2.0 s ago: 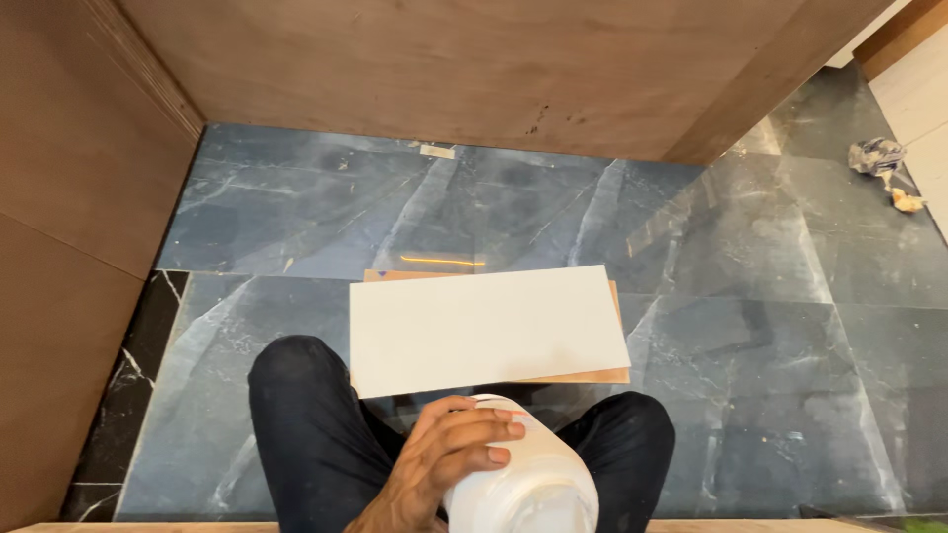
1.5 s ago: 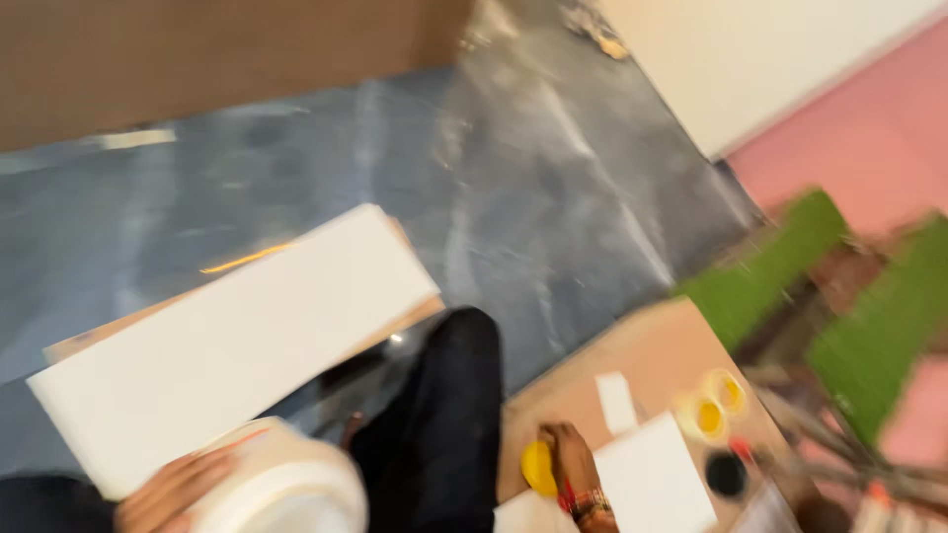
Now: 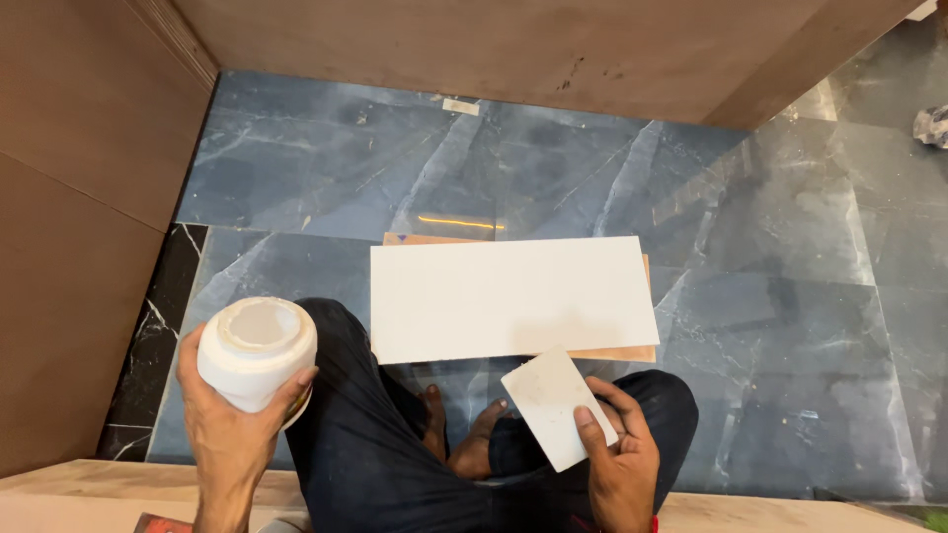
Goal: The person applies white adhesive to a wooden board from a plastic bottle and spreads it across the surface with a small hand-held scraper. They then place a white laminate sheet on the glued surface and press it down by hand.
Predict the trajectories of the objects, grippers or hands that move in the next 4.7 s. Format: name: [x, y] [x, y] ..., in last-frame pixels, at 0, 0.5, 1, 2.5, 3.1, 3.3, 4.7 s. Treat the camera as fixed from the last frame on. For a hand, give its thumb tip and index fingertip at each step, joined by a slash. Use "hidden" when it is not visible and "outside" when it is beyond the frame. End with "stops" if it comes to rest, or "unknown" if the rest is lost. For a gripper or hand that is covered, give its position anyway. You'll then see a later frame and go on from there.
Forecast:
white plastic adhesive bottle: [256, 360] [296, 339] [442, 316] [462, 312] [486, 277] [487, 268] [501, 258]
small white scraper card: [558, 409] [557, 410] [583, 412] [582, 421] [561, 440] [562, 436] [562, 452]
left hand: [311, 374]/[202, 326] [342, 372]/[245, 313] [454, 363]/[403, 278] [442, 359]/[457, 270] [441, 278]/[515, 254] [451, 270]/[521, 251] [469, 269]/[538, 250]
right hand: [580, 414]/[592, 386] [587, 414]/[584, 404] [616, 411]/[599, 397] [600, 418]/[588, 409] [555, 443]/[577, 415] [561, 450]/[559, 424] [568, 479]/[558, 435]

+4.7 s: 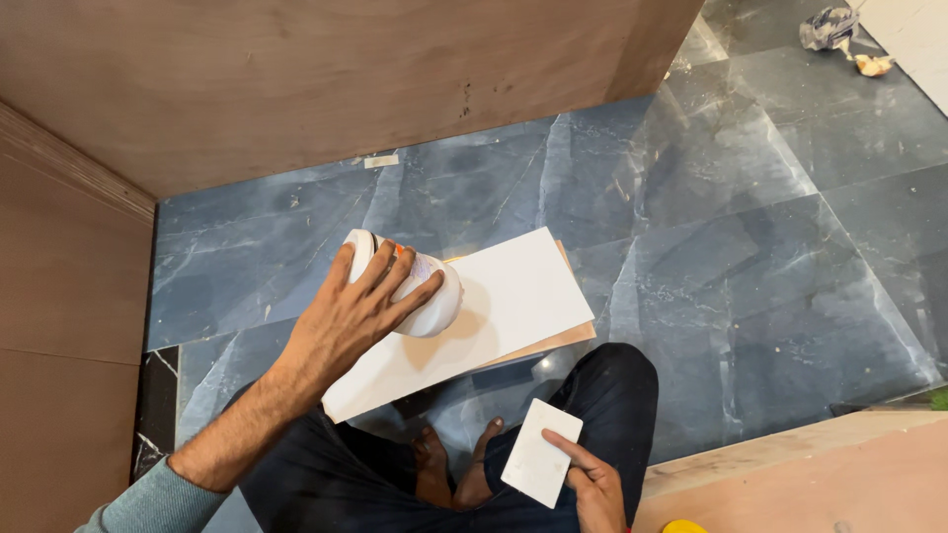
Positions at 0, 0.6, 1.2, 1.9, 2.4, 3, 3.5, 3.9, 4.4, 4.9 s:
small white scraper card: [541, 452] [539, 445] [562, 439] [551, 439] [551, 438] [561, 437] [563, 434] [563, 435] [562, 436] [552, 436]
left hand: [385, 305]/[436, 268] [385, 304]/[440, 266] [395, 299]/[455, 270] [398, 315]/[453, 281] [397, 313]/[456, 277] [408, 306]/[471, 273] [400, 297]/[461, 272] stops
right hand: [569, 477]/[547, 436] [562, 471]/[546, 433] [579, 451]/[565, 423] [580, 460]/[553, 427] [583, 463]/[557, 427] [590, 462]/[569, 426] [584, 456]/[566, 423] [590, 460]/[571, 427] [591, 460]/[569, 428] [567, 439]/[563, 428]

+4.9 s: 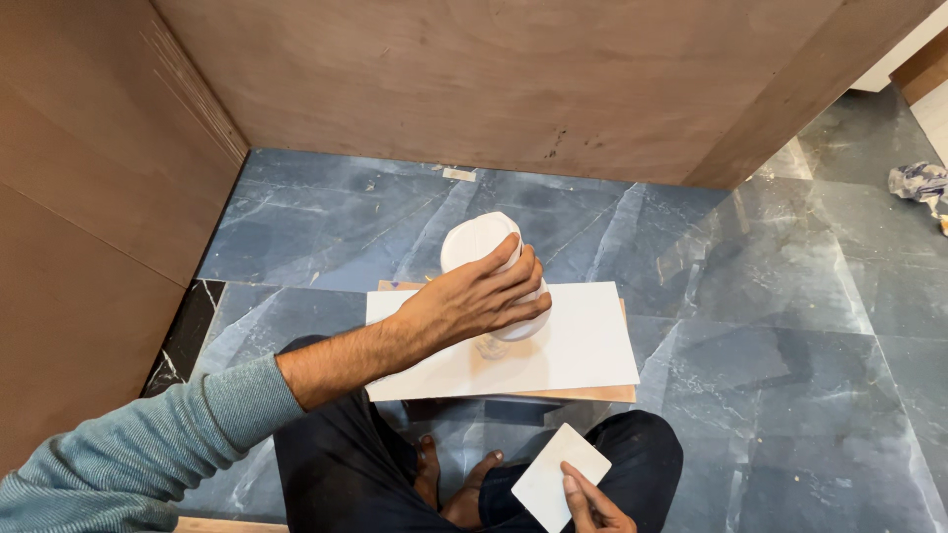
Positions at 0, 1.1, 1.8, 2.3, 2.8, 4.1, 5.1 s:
white plastic adhesive bottle: [495, 275] [448, 314] [433, 305] [127, 430] outside outside outside
small white scraper card: [560, 477] [509, 322] [558, 343] [584, 341] [611, 339] [664, 358] [560, 303]
white laminate sheet: [504, 345] [504, 345] [504, 345] [504, 345] [504, 345] [495, 317] [489, 313]
left hand: [477, 296]/[544, 288] [433, 353]/[441, 280] [444, 345]/[403, 276] [193, 425]/[66, 456] outside [394, 371]/[409, 312] [441, 298]/[433, 271]
right hand: [575, 484]/[572, 472] [522, 320]/[516, 301] [564, 361]/[556, 335] unknown

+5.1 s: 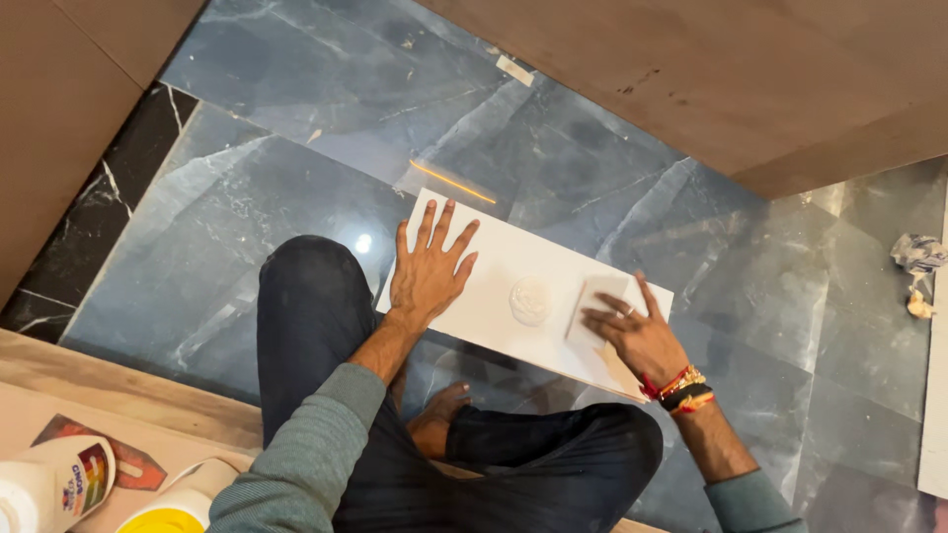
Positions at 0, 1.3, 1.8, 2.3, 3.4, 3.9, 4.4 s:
small white scraper card: [600, 311] [641, 254] [608, 274] [603, 290] [639, 328] [659, 319] [660, 342]
right hand: [602, 339]/[576, 317] [638, 281]/[610, 260] [631, 308]/[593, 288] [626, 322]/[604, 300] [660, 352]/[635, 320] [662, 350]/[640, 323] [677, 368]/[652, 338]

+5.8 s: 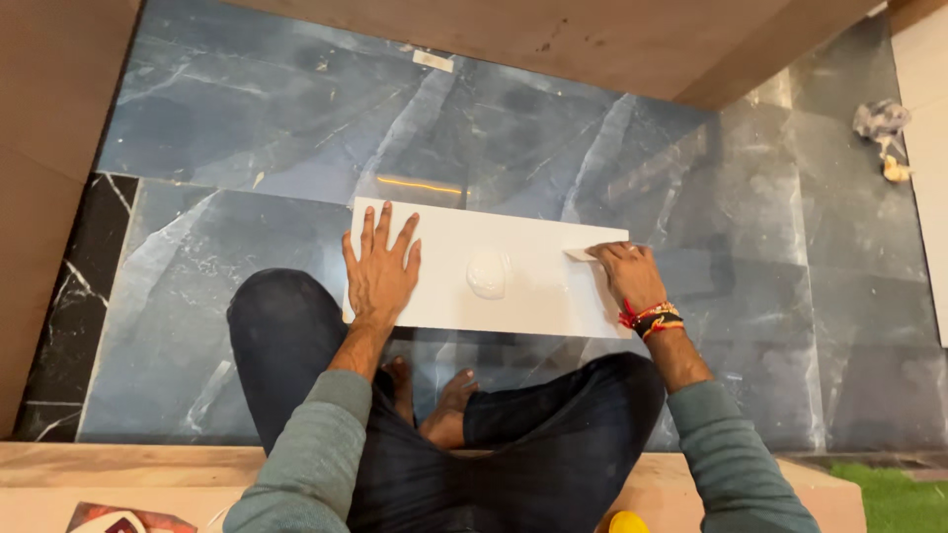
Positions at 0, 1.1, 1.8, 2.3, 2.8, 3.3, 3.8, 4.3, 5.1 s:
small white scraper card: [588, 253] [594, 260] [632, 346] [591, 353] [579, 282] [535, 323] [606, 279] [540, 285] [529, 315]
right hand: [615, 276]/[597, 260] [623, 282]/[605, 260] [653, 372]/[633, 342] [622, 366]/[602, 342] [593, 300]/[590, 285] [560, 340]/[554, 322] [603, 299]/[607, 290] [538, 326]/[539, 309] [550, 348]/[535, 326]

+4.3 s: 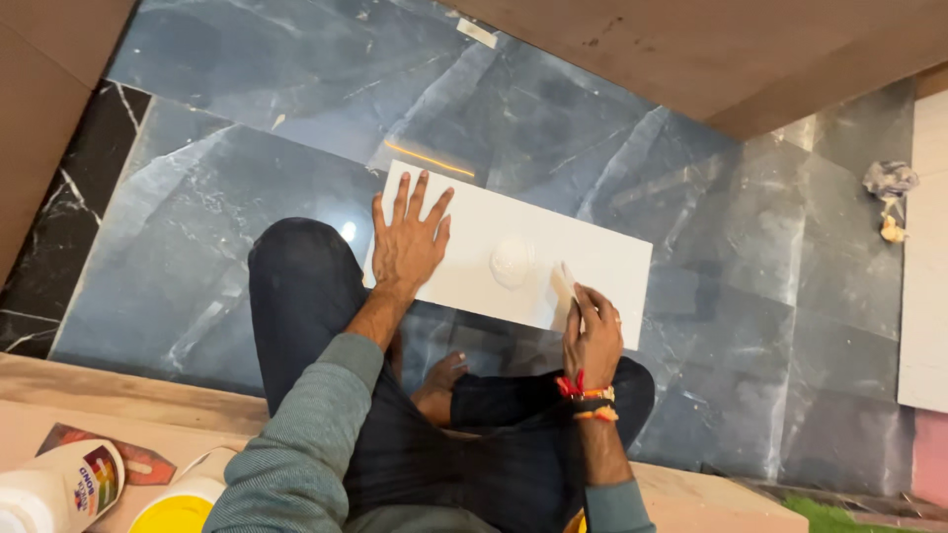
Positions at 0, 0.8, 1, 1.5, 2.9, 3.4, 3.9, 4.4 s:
small white scraper card: [564, 287] [548, 315] [525, 349] [565, 316] [638, 285] [557, 280] [574, 252] [492, 305]
white laminate sheet: [511, 258] [511, 258] [511, 258] [511, 258] [521, 274] [535, 310] [534, 316] [539, 307]
left hand: [448, 229]/[449, 197] [449, 231]/[450, 197] [448, 228]/[449, 196] [446, 231]/[448, 197] [428, 257]/[398, 231] [451, 314]/[454, 300] [468, 369]/[472, 353] [464, 353]/[455, 357]
right hand: [557, 327]/[560, 311] [564, 351]/[552, 327] [559, 359]/[545, 334] [573, 348]/[574, 332] [640, 294]/[647, 281] [557, 290]/[562, 276] [568, 254]/[572, 259] [507, 305]/[510, 298]

